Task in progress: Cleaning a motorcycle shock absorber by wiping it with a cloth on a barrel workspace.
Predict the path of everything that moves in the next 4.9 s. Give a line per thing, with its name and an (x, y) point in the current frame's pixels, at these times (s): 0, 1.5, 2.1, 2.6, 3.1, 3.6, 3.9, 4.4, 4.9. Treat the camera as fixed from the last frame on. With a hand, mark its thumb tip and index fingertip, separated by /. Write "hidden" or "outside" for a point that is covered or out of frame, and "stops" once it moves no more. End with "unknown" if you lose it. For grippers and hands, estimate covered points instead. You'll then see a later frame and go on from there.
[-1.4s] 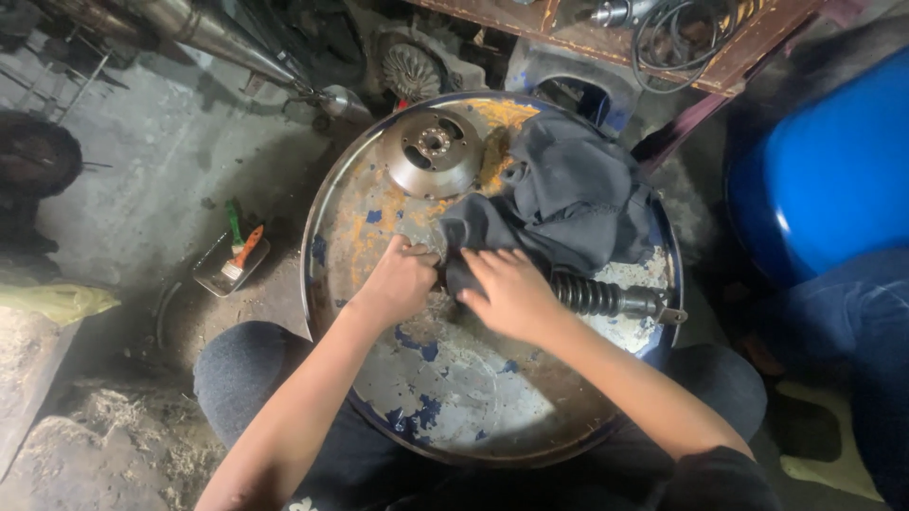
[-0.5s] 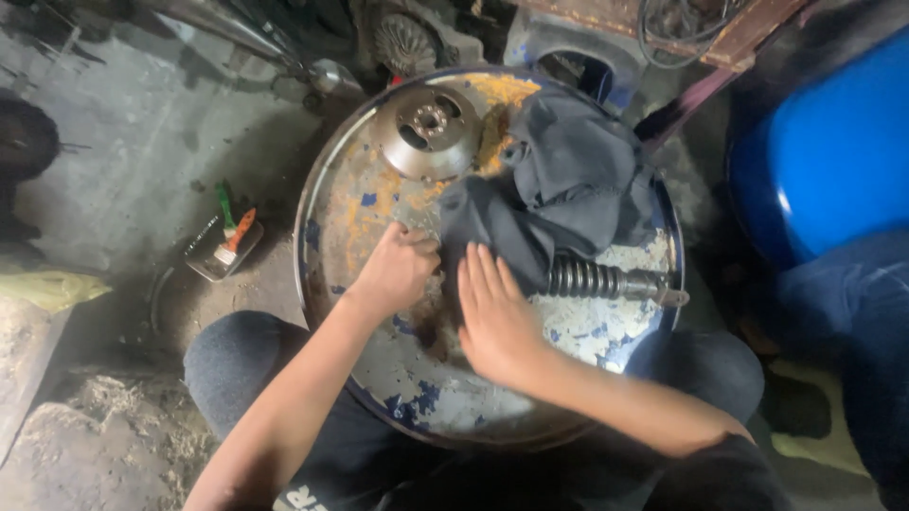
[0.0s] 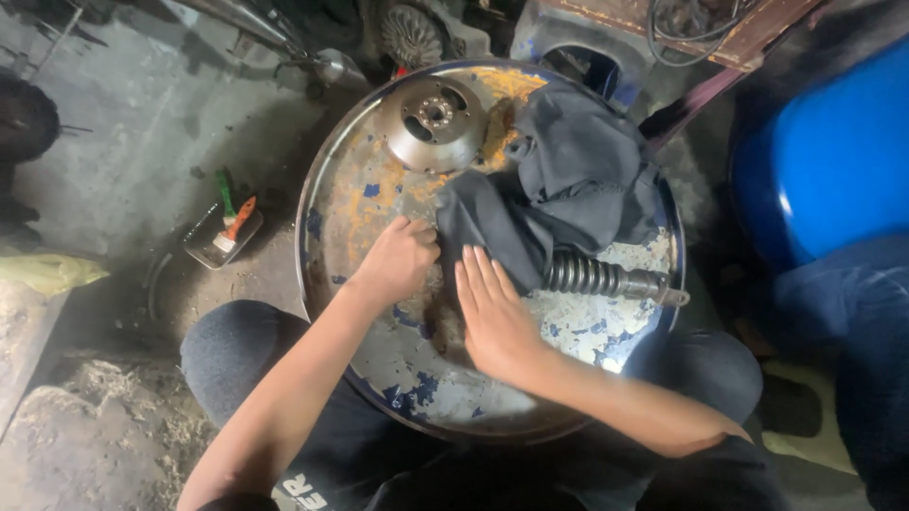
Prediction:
black coil-spring shock absorber: (564, 271) (566, 250) (569, 258) (571, 249) stops
left hand: (423, 261)/(423, 263) (440, 243)/(434, 244) (448, 240)/(439, 250) stops
right hand: (472, 328)/(461, 267) (478, 293)/(467, 225) (487, 317)/(471, 249) (471, 337)/(471, 261) (482, 298)/(489, 228) (477, 313)/(476, 243) (478, 315)/(474, 247) (472, 320)/(470, 253) (484, 311)/(475, 249)

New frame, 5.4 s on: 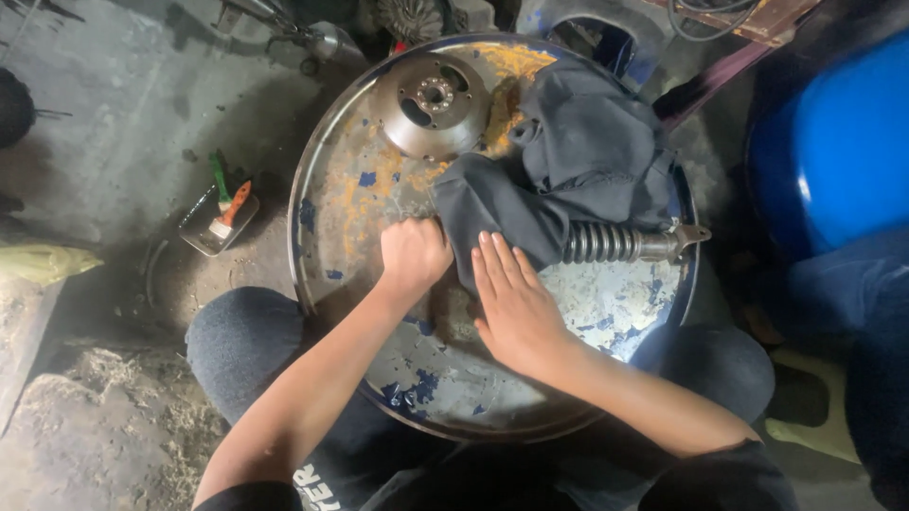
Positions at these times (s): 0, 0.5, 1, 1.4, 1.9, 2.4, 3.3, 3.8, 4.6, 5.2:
black coil-spring shock absorber: (577, 241) (577, 243) (575, 243) (574, 250) (575, 272) (574, 262) (576, 251) stops
left hand: (443, 232)/(432, 249) (446, 229)/(432, 248) (438, 222)/(439, 234) (448, 232)/(435, 255) (449, 247)/(432, 277) (445, 238)/(434, 258) (457, 223)/(440, 247) stops
right hand: (481, 324)/(476, 253) (479, 327)/(474, 255) (489, 268)/(482, 213) (490, 265)/(484, 229) (468, 334)/(481, 260) (478, 316)/(479, 245) (477, 313)/(483, 241) (481, 299)/(484, 231) (482, 308)/(490, 239) (483, 299)/(490, 230)

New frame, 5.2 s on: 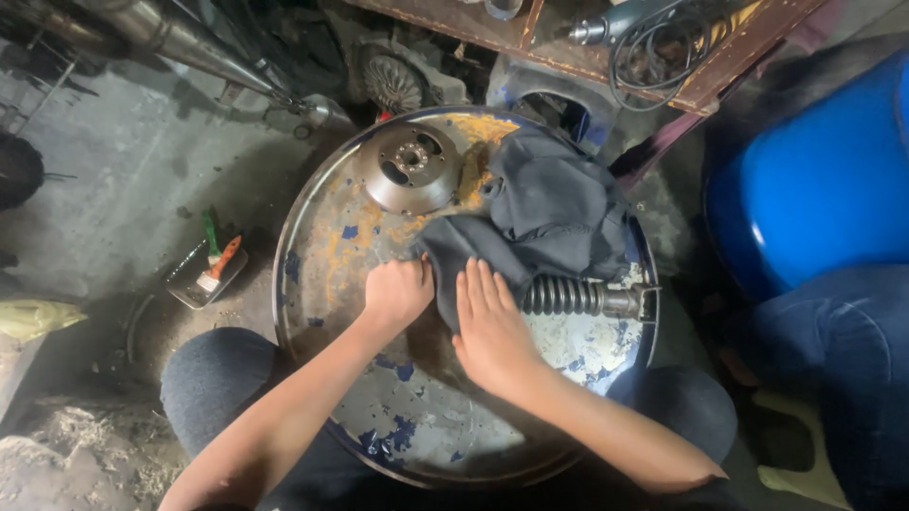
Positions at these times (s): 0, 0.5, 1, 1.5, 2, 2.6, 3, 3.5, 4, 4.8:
right hand: (457, 342)/(461, 277) (451, 355)/(453, 288) (456, 339)/(463, 275) (450, 355)/(453, 293) (450, 347)/(461, 282) (460, 317)/(472, 264) (445, 326)/(457, 271) (444, 353)/(449, 286) (456, 354)/(459, 285) (457, 341)/(463, 277)

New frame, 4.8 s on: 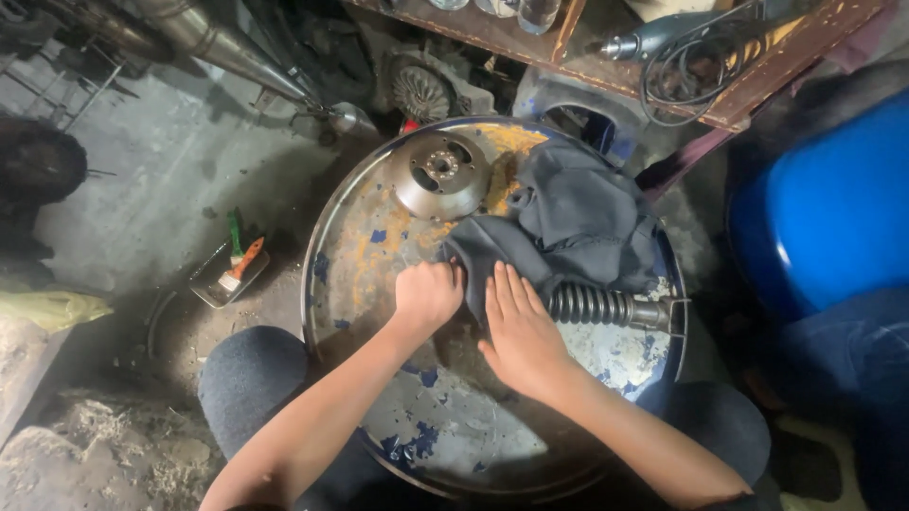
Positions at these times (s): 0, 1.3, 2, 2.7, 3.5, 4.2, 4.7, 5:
right hand: (484, 349)/(491, 284) (485, 348)/(492, 282) (474, 369)/(487, 298) (477, 350)/(490, 286) (475, 361)/(491, 291) (476, 377)/(489, 306) (485, 336)/(508, 282) (481, 349)/(499, 288)

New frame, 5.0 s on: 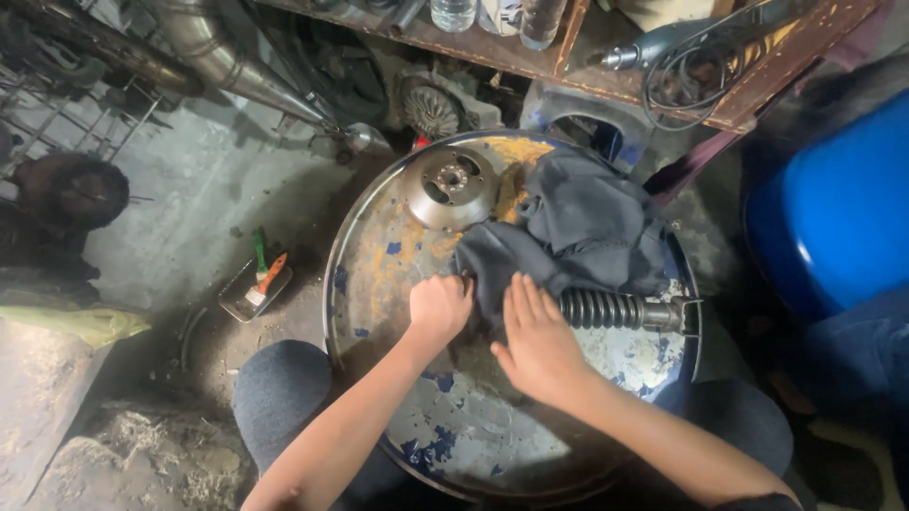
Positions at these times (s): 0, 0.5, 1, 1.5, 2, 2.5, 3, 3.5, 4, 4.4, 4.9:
left hand: (472, 281)/(458, 304) (476, 285)/(456, 305) (469, 277)/(455, 300) (470, 273)/(454, 304) (453, 298)/(452, 306) (470, 278)/(457, 301) (455, 296)/(453, 308) (468, 270)/(456, 305) stops
right hand: (493, 353)/(509, 294) (489, 381)/(504, 314) (489, 364)/(501, 295) (489, 351)/(496, 291) (488, 374)/(492, 306) (503, 343)/(498, 285) (490, 352)/(489, 303) (483, 348)/(488, 289) (487, 356)/(494, 294) (487, 363)/(490, 296) (493, 349)/(494, 288)

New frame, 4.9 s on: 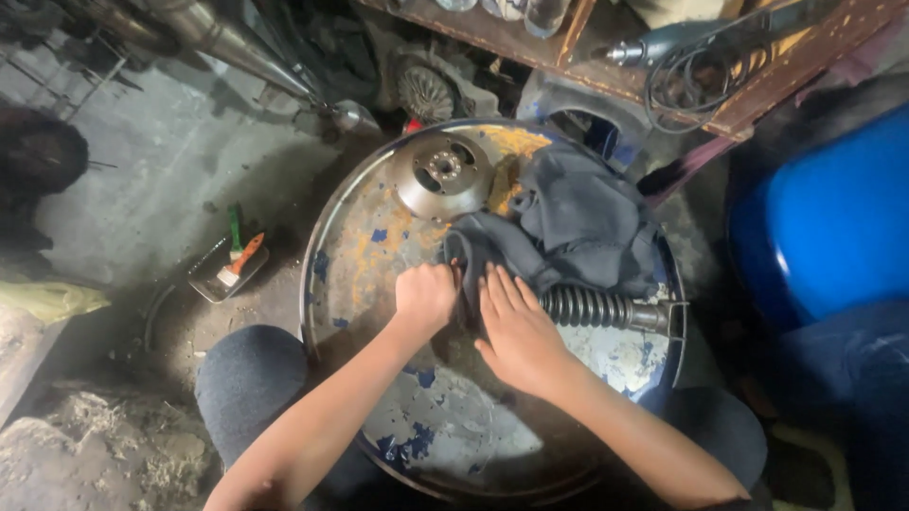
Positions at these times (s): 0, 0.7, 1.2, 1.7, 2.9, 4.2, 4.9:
right hand: (479, 348)/(484, 285) (489, 355)/(483, 289) (481, 380)/(483, 307) (479, 354)/(483, 288) (482, 362)/(492, 293) (482, 351)/(484, 286) (489, 342)/(491, 278)

